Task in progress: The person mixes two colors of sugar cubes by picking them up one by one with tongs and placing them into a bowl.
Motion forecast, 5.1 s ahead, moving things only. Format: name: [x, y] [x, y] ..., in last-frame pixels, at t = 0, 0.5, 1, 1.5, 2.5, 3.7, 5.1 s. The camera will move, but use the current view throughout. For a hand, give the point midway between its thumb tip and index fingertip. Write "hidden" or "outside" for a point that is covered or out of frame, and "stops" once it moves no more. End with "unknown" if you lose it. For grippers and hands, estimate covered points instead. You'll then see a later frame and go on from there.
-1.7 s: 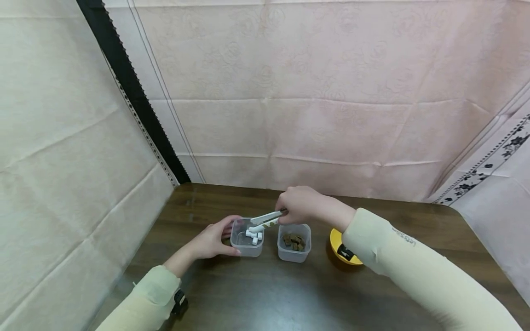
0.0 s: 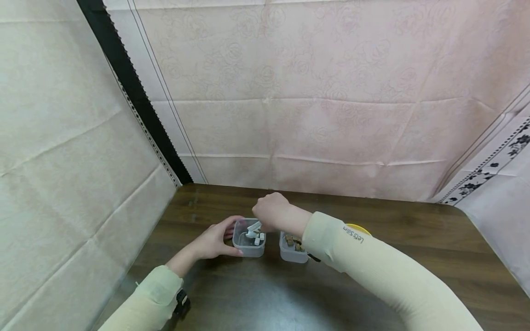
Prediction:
white patterned tongs: [255, 229] [254, 229] [253, 230] [254, 233] [252, 231] [251, 231] [291, 218]
white sugar cube: hidden hidden hidden hidden [246, 236] [245, 236] [277, 224]
right hand: [262, 224] [263, 223] [260, 224] [261, 227] [259, 226] [258, 226] [307, 220]

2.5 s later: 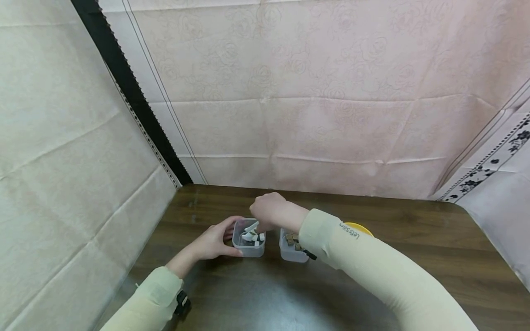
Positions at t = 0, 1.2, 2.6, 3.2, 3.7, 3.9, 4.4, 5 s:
white patterned tongs: [251, 231] [250, 231] [290, 218] [319, 217] [346, 220] [355, 223] [359, 234] [356, 240]
white sugar cube: [246, 236] [244, 236] [276, 223] [302, 222] [329, 222] [337, 224] [343, 236] [343, 243]
right hand: [258, 225] [258, 226] [306, 220] [335, 224] [362, 226] [372, 230] [371, 243] [367, 247]

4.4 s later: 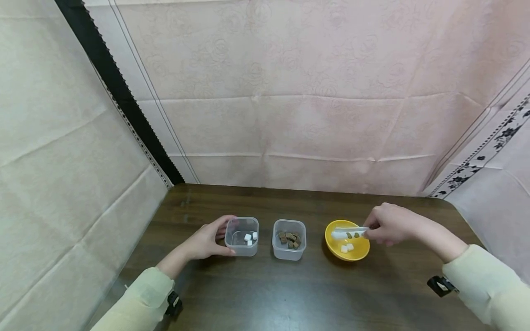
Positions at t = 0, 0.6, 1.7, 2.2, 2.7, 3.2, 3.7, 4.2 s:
white patterned tongs: [350, 232] [348, 238] [327, 215] [291, 212] [270, 214] [257, 218] [251, 223] [250, 228]
white sugar cube: [335, 234] [335, 241] [338, 247] stops
right hand: [362, 240] [359, 244] [344, 220] [307, 214] [284, 216] [273, 217] [264, 219] [259, 222]

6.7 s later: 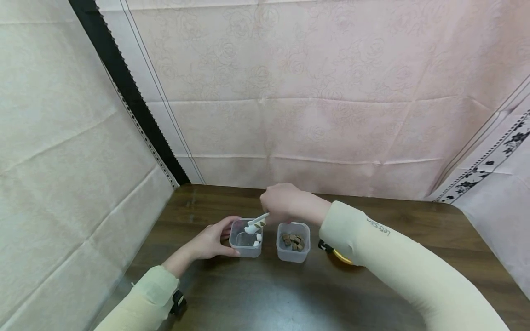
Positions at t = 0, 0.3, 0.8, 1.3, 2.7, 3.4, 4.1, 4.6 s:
white patterned tongs: [258, 222] [269, 218] [295, 213] [319, 219] [355, 237] [354, 238] [355, 232] [342, 225]
white sugar cube: [248, 229] [258, 225] [282, 219] [304, 223] [341, 239] [340, 240] stops
right hand: [271, 219] [286, 215] [313, 214] [337, 222] [366, 244] [365, 244] [367, 238] [356, 232]

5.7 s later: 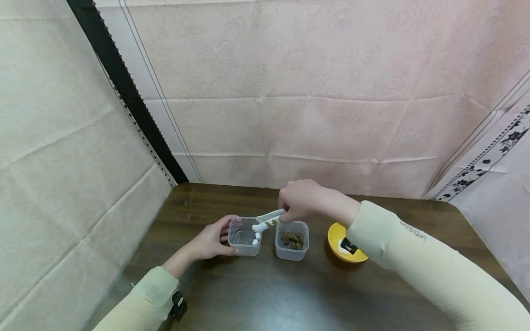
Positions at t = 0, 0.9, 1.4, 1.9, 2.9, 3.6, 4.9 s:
white patterned tongs: [269, 219] [257, 226] [255, 230] [254, 234] [252, 239] [249, 235] [277, 215]
white sugar cube: [255, 242] [255, 242] [255, 242] hidden hidden [246, 240] [263, 222]
right hand: [286, 218] [270, 220] [263, 224] [260, 226] [255, 228] [258, 226] [296, 216]

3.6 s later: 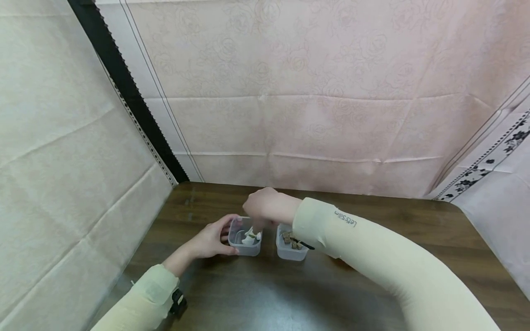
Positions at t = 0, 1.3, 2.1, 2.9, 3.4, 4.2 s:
white patterned tongs: [250, 235] [278, 215] [313, 215] [353, 220] [358, 227] [357, 231]
white sugar cube: [247, 240] [264, 222] [297, 219] [336, 223] [343, 230] [348, 243]
right hand: [259, 226] [297, 216] [329, 218] [368, 227] [372, 233] [371, 235]

